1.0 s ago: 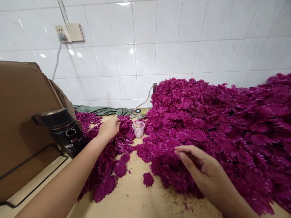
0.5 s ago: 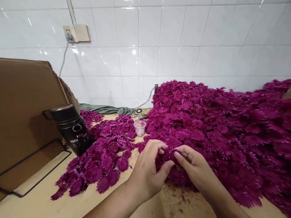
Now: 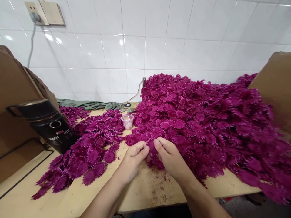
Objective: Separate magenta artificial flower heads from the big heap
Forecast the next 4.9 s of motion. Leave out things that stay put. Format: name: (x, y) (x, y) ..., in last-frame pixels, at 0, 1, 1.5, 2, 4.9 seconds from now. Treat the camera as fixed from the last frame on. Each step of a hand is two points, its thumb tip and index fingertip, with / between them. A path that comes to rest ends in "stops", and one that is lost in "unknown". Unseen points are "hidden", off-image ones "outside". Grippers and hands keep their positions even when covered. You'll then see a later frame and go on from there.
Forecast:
left hand: (152, 146)/(147, 157) (152, 126)/(163, 122) (172, 132)/(167, 124) (172, 125)/(159, 120) (164, 111)/(160, 108)
right hand: (153, 141)/(158, 152) (159, 127)/(155, 120) (185, 107)/(166, 111) (182, 120)/(157, 117) (190, 118)/(167, 110)

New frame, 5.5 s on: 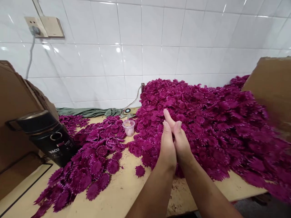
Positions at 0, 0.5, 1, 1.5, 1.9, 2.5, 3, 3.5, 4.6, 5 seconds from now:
bunch of magenta flower heads: hidden hidden (165, 142) (160, 138) (158, 138) (153, 136) (158, 139) (161, 139) (153, 134) (153, 135)
left hand: (165, 124)/(171, 120) (161, 126)/(168, 121) (165, 139)/(167, 138) (164, 133)/(159, 142) (163, 139)/(160, 141) (157, 133)/(151, 141) (159, 134)/(154, 145) (161, 138)/(161, 134) (157, 129)/(150, 134) (158, 129)/(155, 140)
right hand: (178, 121)/(164, 111) (176, 121)/(164, 114) (171, 124)/(166, 125) (156, 143)/(158, 134) (159, 143)/(157, 135) (153, 137)/(152, 135) (153, 139)/(155, 140) (159, 134)/(168, 143) (167, 131)/(168, 127) (154, 137)/(152, 135)

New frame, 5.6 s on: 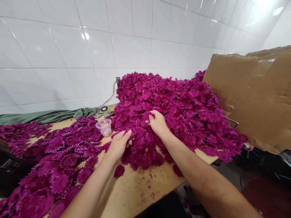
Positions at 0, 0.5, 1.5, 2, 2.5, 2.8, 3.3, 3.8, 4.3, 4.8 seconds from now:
bunch of magenta flower heads: (130, 134) (134, 134) (134, 133) (130, 134) (130, 130) (132, 132) (132, 131) (132, 130) (136, 131) hidden
left hand: (135, 130)/(130, 139) (136, 129)/(138, 139) (138, 131)/(137, 139) (138, 133)/(135, 134) (134, 132)/(130, 140) (135, 135)/(136, 139) (131, 130)/(131, 132) (131, 132)/(131, 127) (138, 133)/(137, 129) (129, 127)/(127, 121)
right hand: (147, 118)/(144, 116) (132, 133)/(131, 135) (133, 133)/(131, 134) (139, 114)/(137, 121) (129, 134)/(125, 130) (132, 136)/(127, 132) (136, 123)/(139, 129) (133, 131)/(131, 129) (135, 125)/(141, 133) (139, 127)/(144, 134)

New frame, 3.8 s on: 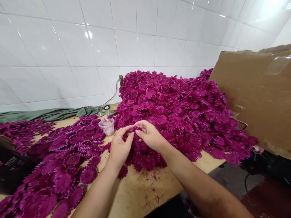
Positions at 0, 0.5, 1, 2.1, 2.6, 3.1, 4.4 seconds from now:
left hand: (135, 132)/(135, 127) (142, 133)/(141, 128) (132, 126)/(130, 120) (143, 132)/(140, 124) (143, 130)/(141, 131) (140, 128)/(133, 130) (138, 126)/(134, 124)
right hand: (136, 131)/(135, 128) (139, 125)/(145, 133) (143, 127)/(149, 135) (138, 125)/(140, 123) (140, 124)/(144, 131) (134, 132)/(136, 124) (133, 133)/(131, 125)

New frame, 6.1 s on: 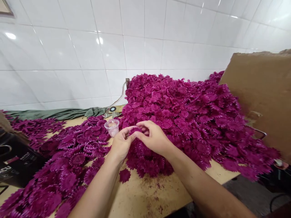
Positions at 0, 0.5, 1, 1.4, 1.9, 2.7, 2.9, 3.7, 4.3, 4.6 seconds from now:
bunch of magenta flower heads: (135, 130) (139, 131) (137, 131) (138, 132) (130, 133) (132, 131) (134, 133) (133, 132) (131, 133) (134, 131)
left hand: (141, 132)/(137, 128) (143, 132)/(143, 133) (140, 132)/(136, 138) (139, 134)/(138, 131) (136, 131)/(131, 130) (139, 133)/(135, 127) (138, 131)/(135, 130) (139, 134)/(137, 127) (134, 130)/(130, 141) (137, 132)/(136, 131)
right hand: (137, 133)/(137, 125) (139, 131)/(135, 130) (139, 126)/(137, 125) (139, 137)/(133, 129) (130, 135)/(129, 129) (154, 117)/(148, 112) (133, 136)/(133, 132) (145, 123)/(141, 119) (130, 139)/(129, 133) (142, 120)/(140, 122)

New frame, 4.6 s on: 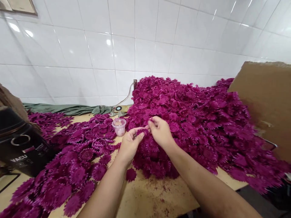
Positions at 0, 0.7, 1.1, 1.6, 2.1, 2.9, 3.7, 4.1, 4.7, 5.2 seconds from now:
bunch of magenta flower heads: (143, 131) (143, 130) (142, 131) (139, 132) (142, 133) (142, 131) (137, 129) (139, 130) (135, 130) (138, 129)
left hand: (148, 132)/(145, 131) (143, 129)/(142, 136) (148, 134)/(143, 129) (146, 132)/(139, 138) unknown
right hand: (150, 121)/(148, 123) (142, 132)/(140, 133) (161, 119)/(159, 113) (137, 133)/(135, 127) (139, 135)/(142, 134) (143, 129)/(142, 130) (138, 133)/(135, 132) (142, 134)/(136, 129) (132, 134)/(132, 133) (142, 118)/(141, 121)

